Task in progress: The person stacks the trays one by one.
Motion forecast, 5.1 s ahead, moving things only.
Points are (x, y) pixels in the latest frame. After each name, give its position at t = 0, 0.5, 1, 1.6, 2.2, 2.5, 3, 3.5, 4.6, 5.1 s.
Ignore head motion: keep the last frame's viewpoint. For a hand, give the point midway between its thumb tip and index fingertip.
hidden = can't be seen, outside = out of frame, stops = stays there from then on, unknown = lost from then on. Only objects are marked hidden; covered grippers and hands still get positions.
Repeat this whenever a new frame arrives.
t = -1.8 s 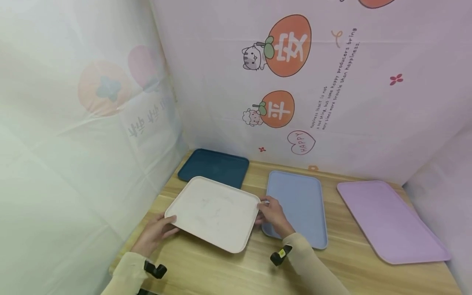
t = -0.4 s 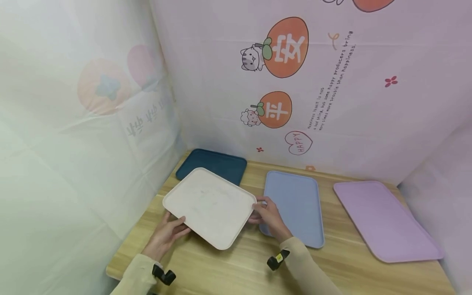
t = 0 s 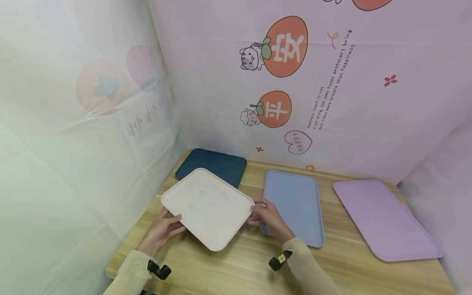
white tray: (208, 208) (216, 217) (222, 227) (225, 223) (231, 213) (233, 211) (243, 208) (257, 206) (280, 207) (288, 206)
left hand: (183, 210) (188, 213) (192, 217) (195, 209) (203, 201) (207, 198) (218, 194) (232, 193) (258, 195) (264, 195)
right hand: (256, 205) (255, 208) (255, 211) (256, 212) (263, 209) (267, 209) (277, 209) (290, 209) (315, 212) (322, 212)

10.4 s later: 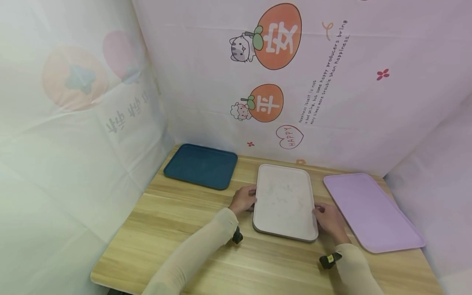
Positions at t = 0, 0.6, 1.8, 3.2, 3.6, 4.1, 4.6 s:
left hand: (262, 193) (257, 193) (219, 176) (181, 174) stops
right hand: (319, 207) (319, 207) (319, 207) (307, 209) stops

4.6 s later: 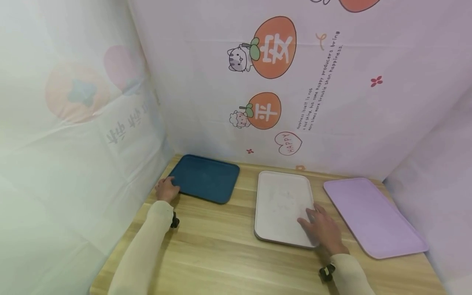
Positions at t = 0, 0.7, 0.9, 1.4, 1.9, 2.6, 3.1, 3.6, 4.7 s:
dark teal tray: (204, 179) (206, 183) (207, 185) (209, 188) (212, 190) (215, 194) (215, 196) (215, 199) (214, 202)
left hand: (179, 182) (180, 184) (180, 184) (181, 185) (183, 186) (185, 187) stops
right hand: (307, 215) (307, 215) (307, 215) (307, 215) (308, 211) (286, 202) (262, 197) (245, 199) (241, 201)

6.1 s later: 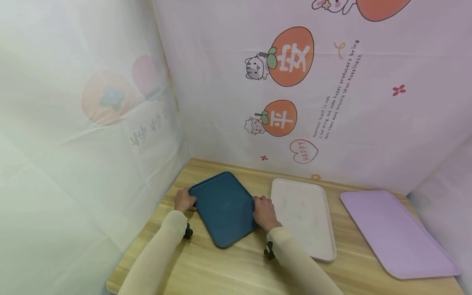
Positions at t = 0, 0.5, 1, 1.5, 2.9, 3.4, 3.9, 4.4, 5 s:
dark teal tray: (225, 208) (225, 208) (227, 207) (229, 210) (235, 213) (238, 213) (246, 212) (259, 212) (273, 214)
left hand: (197, 194) (196, 191) (197, 189) (199, 187) (213, 191) (216, 192) (224, 191) (236, 190) (251, 192)
right hand: (260, 204) (261, 204) (262, 204) (261, 206) (271, 209) (273, 210) (281, 208) (293, 210) (304, 215)

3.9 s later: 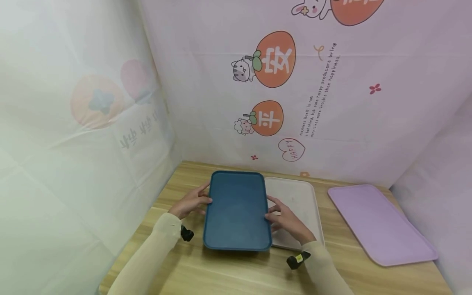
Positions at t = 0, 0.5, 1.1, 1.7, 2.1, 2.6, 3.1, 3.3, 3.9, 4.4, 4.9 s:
dark teal tray: (237, 210) (249, 209) (263, 210) (269, 211) (273, 212) (277, 213) (281, 214) (284, 215) (289, 216) stops
left hand: (215, 190) (227, 189) (241, 190) (248, 191) (252, 191) (256, 193) (261, 194) (262, 195) (266, 197) stops
right hand: (270, 205) (282, 205) (292, 210) (298, 211) (304, 212) (308, 213) (312, 215) (314, 216) (318, 216) (321, 215) (322, 214)

